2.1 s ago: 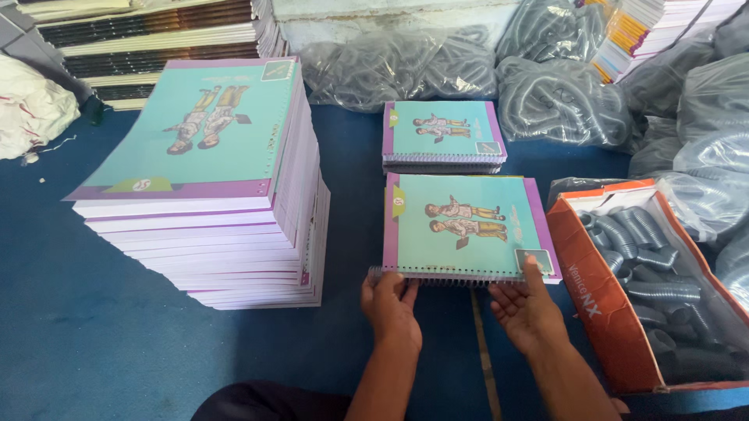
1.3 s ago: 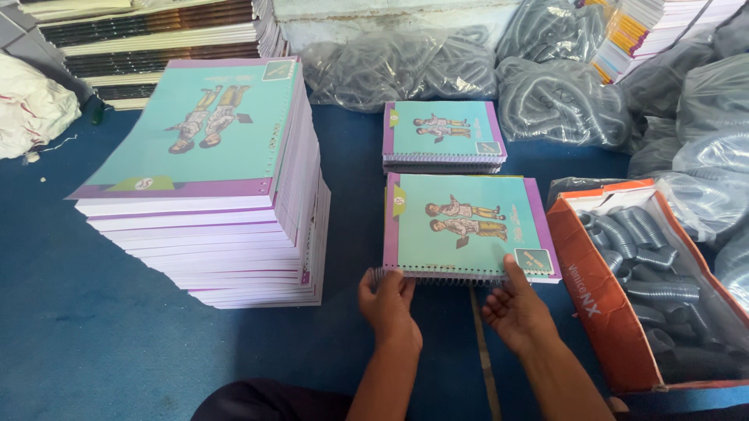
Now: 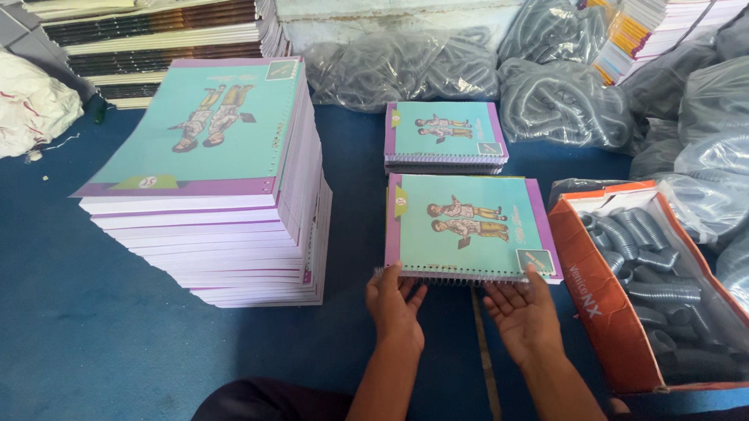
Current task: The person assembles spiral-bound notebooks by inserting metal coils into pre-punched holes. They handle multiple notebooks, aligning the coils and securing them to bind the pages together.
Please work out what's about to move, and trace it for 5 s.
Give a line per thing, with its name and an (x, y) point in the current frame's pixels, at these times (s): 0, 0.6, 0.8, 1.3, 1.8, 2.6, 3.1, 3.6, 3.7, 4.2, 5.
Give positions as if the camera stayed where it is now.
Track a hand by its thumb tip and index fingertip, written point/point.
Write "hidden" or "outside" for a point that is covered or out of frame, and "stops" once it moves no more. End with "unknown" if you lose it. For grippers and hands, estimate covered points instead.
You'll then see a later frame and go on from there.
left hand: (397, 263)/(390, 265) (398, 273)/(384, 266) (398, 272)/(385, 267) (400, 264)/(388, 267) (395, 257)/(395, 266) (403, 263)/(399, 272) (398, 267)/(375, 274) (395, 268)/(378, 264) (391, 267)/(375, 263) (391, 259)/(377, 274) (395, 261)/(379, 272)
right hand: (531, 267)/(506, 271) (540, 276)/(516, 276) (540, 273)/(513, 276) (537, 258)/(514, 281) (513, 273)/(512, 266) (539, 273)/(520, 276) (520, 268)/(509, 266) (508, 272)/(507, 268) (505, 269)/(505, 267) (514, 278)/(505, 266) (502, 275)/(504, 273)

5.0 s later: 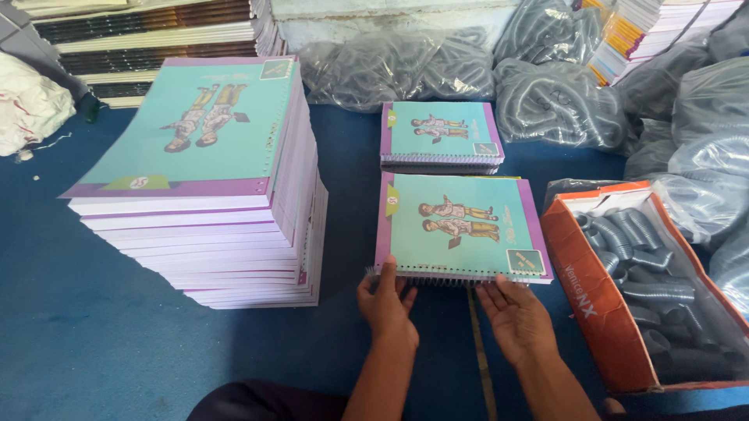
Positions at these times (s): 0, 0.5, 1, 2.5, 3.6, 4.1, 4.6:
left hand: (392, 261)/(377, 272) (398, 260)/(389, 270) (413, 271)/(386, 270) (390, 266)/(373, 269) (397, 260)/(387, 270) (391, 272)/(373, 265) (390, 262)/(385, 270)
right hand: (499, 275)/(501, 273) (501, 269)/(497, 265) (498, 263)/(493, 280) (524, 262)/(507, 276) (539, 268)/(513, 268) (536, 259)/(505, 274) (506, 275)/(502, 274)

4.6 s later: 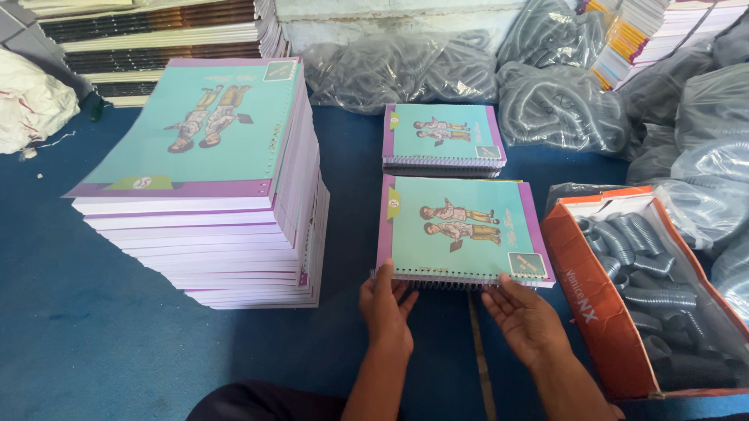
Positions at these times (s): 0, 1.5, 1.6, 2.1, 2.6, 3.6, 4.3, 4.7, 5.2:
right hand: (505, 277)/(501, 277) (501, 278)/(501, 270) (502, 275)/(501, 271) (525, 262)/(504, 277) (546, 264)/(518, 280) (548, 260)/(521, 278) (502, 271)/(500, 280) (529, 265)/(512, 273) (518, 272)/(515, 275)

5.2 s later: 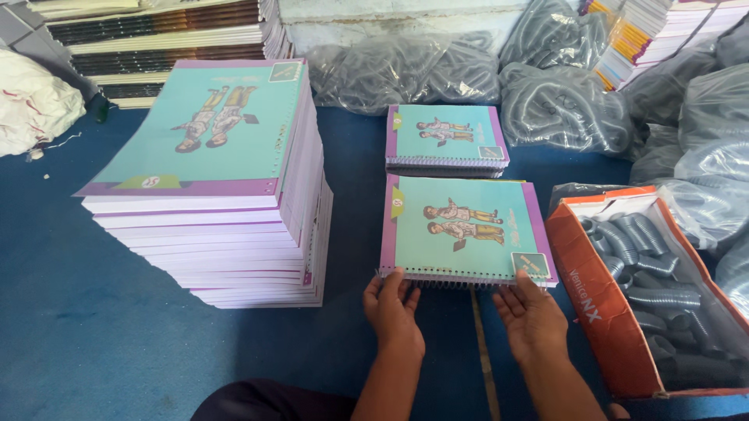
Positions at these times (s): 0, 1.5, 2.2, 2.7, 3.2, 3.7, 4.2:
left hand: (398, 270)/(384, 272) (386, 273)/(367, 276) (386, 270)/(369, 271) (381, 257)/(394, 266) (436, 270)/(417, 273) (435, 269)/(431, 267) (414, 270)/(419, 268)
right hand: (522, 272)/(519, 275) (506, 266)/(503, 284) (503, 263)/(500, 289) (503, 277)/(504, 272) (497, 272)/(496, 271) (506, 278)/(503, 271) (514, 268)/(504, 282)

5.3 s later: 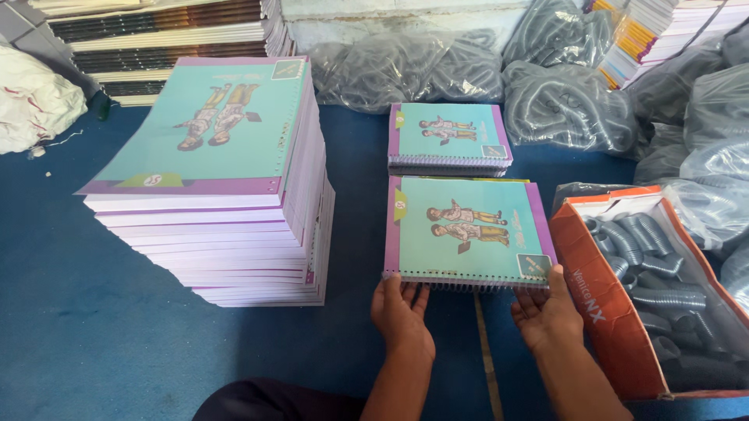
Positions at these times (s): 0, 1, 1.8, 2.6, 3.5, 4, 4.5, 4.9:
left hand: (394, 273)/(397, 271) (383, 274)/(393, 270) (413, 271)/(413, 274) (400, 269)/(408, 275) (396, 274)/(403, 277) (380, 272)/(393, 280) (413, 267)/(410, 280) (405, 275)/(406, 268)
right hand: (559, 267)/(539, 274) (532, 271)/(528, 286) (514, 273)/(512, 287) (510, 274)/(508, 277) (513, 271)/(508, 280) (519, 270)/(508, 275) (510, 284)/(510, 275) (492, 288)/(491, 281)

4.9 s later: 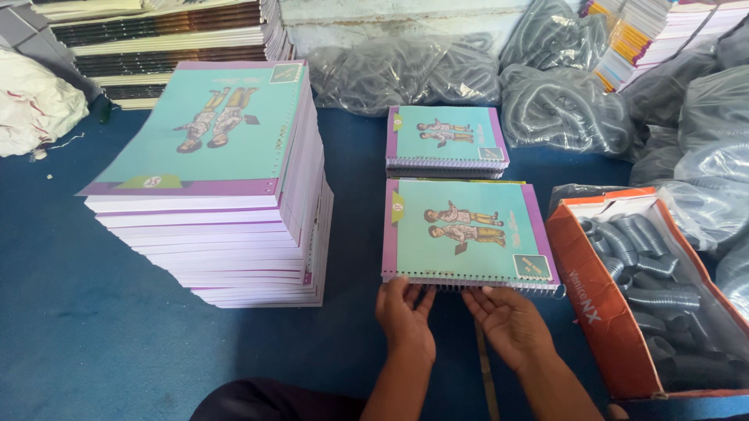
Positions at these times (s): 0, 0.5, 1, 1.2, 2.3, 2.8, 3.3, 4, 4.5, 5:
clear spiral binding coil: (473, 281) (472, 282) (471, 280) (472, 282) (476, 283) (466, 279) (460, 273) stops
left hand: (400, 274)/(402, 268) (389, 268)/(397, 269) (397, 270)/(400, 269) (429, 276)/(424, 271) (456, 277)/(452, 282) (474, 279)/(470, 276) (520, 305)/(520, 327) (555, 277)/(545, 273) (556, 283)/(545, 269) (547, 291)/(544, 279)
right hand: (487, 287)/(486, 280) (485, 284)/(484, 279) (486, 277)/(483, 282) (494, 278)/(490, 277) (573, 298)/(566, 291) (559, 289)/(551, 286) (552, 290)/(546, 286) stops

